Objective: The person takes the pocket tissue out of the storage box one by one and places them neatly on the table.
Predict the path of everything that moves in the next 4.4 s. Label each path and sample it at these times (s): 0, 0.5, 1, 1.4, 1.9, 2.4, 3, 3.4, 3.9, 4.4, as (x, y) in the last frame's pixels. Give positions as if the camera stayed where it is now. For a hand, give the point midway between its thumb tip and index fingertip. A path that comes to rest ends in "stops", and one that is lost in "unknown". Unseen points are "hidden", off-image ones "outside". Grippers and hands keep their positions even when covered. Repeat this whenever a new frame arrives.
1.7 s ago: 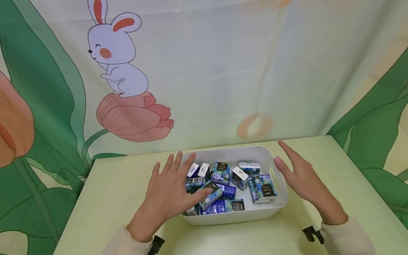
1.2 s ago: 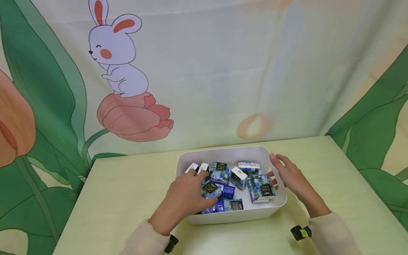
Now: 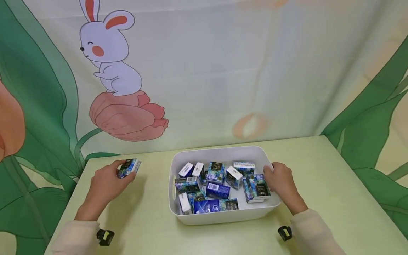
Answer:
blue-green floral tissue pack: (129, 168) (111, 180) stops
blue-green floral tissue pack: (187, 184) (187, 184) (187, 184) (187, 184) (196, 186) (197, 182) (139, 167) (122, 181) stops
left hand: (135, 163) (117, 175) (137, 162) (187, 171) (192, 177) (195, 175) (141, 162) (127, 175) (161, 159) (194, 181)

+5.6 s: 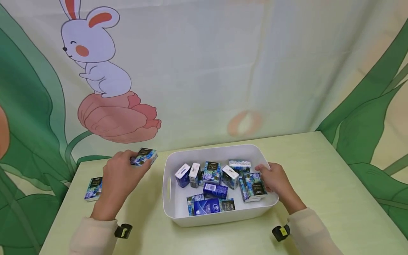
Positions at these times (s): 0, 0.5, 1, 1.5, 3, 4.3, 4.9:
blue-green floral tissue pack: (144, 157) (129, 182) (126, 183) (123, 184) stops
dark blue tissue pack: (183, 175) (183, 175) (183, 175) (185, 174) (141, 182) stops
dark blue tissue pack: (207, 207) (207, 207) (207, 207) (207, 207) (207, 207) (207, 207) (201, 190)
left hand: (148, 156) (132, 179) (149, 159) (187, 165) (144, 180) (202, 196) (193, 185)

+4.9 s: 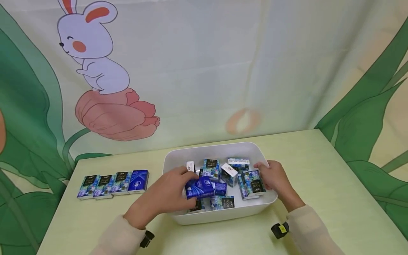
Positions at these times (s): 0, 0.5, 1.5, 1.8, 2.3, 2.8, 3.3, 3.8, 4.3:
dark blue tissue pack: (200, 188) (108, 186) (89, 201) (80, 209) stops
dark blue tissue pack: (218, 188) (218, 188) (218, 188) (218, 188) (218, 188) (219, 187) (215, 187) (153, 170) (102, 203)
left hand: (192, 182) (116, 184) (117, 175) (169, 158) (207, 178) (210, 183) (205, 181) (153, 168) (107, 198)

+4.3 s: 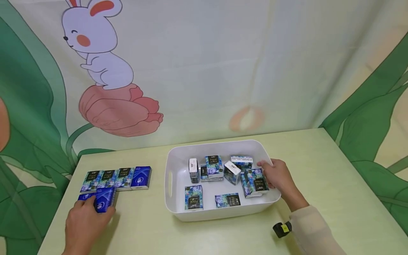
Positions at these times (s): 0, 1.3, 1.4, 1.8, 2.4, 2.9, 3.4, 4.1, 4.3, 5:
blue-green floral tissue pack: (194, 197) (194, 197) (194, 197) (198, 195) (195, 175) (126, 189) (119, 203) stops
left hand: (109, 194) (186, 167) (191, 173) (195, 188) (190, 168) (131, 181) (123, 195) (155, 175) (181, 171) (221, 189)

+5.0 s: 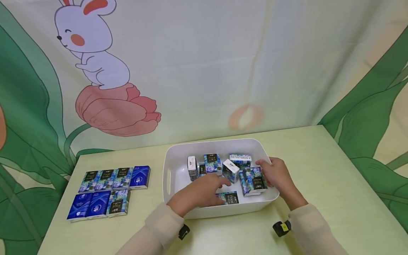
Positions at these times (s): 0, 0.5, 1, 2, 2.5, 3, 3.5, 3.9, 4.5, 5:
blue-green floral tissue pack: (227, 198) (226, 196) (208, 175) (137, 197) stops
blue-green floral tissue pack: (192, 168) (192, 168) (192, 168) (192, 168) (192, 168) (192, 168) (194, 170) (187, 173) (96, 213) (84, 222)
left hand: (220, 187) (218, 189) (201, 170) (138, 193) (151, 174) (185, 156) (191, 164) (182, 167) (104, 205) unknown

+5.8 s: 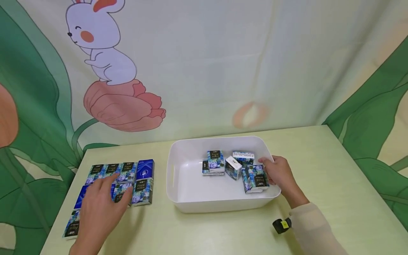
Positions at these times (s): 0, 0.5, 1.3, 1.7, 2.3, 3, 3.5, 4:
blue-green floral tissue pack: (215, 161) (215, 161) (216, 159) (216, 159) (197, 162) (112, 199) (98, 222) (98, 219)
left hand: (129, 176) (178, 153) (210, 160) (213, 165) (190, 161) (114, 193) (101, 218) (105, 211)

